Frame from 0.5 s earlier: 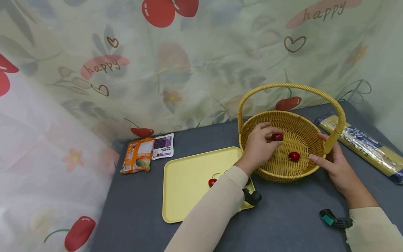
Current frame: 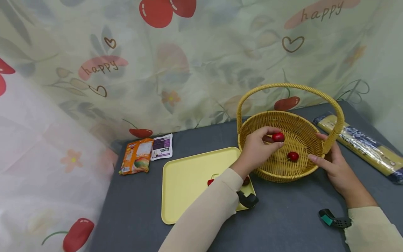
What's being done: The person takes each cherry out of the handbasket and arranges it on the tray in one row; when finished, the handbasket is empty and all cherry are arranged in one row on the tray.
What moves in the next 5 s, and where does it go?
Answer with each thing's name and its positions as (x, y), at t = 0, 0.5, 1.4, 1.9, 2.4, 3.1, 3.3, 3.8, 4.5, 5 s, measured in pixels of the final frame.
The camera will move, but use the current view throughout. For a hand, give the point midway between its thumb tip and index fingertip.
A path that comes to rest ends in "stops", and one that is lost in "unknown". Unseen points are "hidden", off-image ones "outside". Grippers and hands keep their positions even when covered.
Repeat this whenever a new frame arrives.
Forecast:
red cherry: (278, 137) (254, 143) (214, 161) (202, 172) (201, 181) (202, 185) stops
left hand: (279, 137) (255, 143) (217, 160) (205, 169) (204, 177) (205, 182) (205, 182) (204, 181) (199, 161) (219, 148)

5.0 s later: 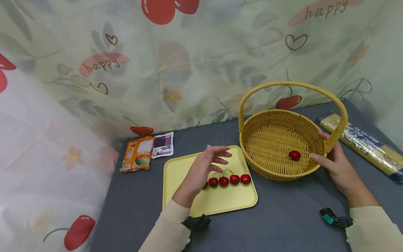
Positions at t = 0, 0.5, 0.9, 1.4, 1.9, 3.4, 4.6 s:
red cherry: (294, 155) (294, 155) (294, 155) (294, 155) (294, 155) (298, 149) (234, 165)
left hand: (221, 146) (247, 140) (266, 139) (288, 135) (301, 143) (301, 148) (238, 162)

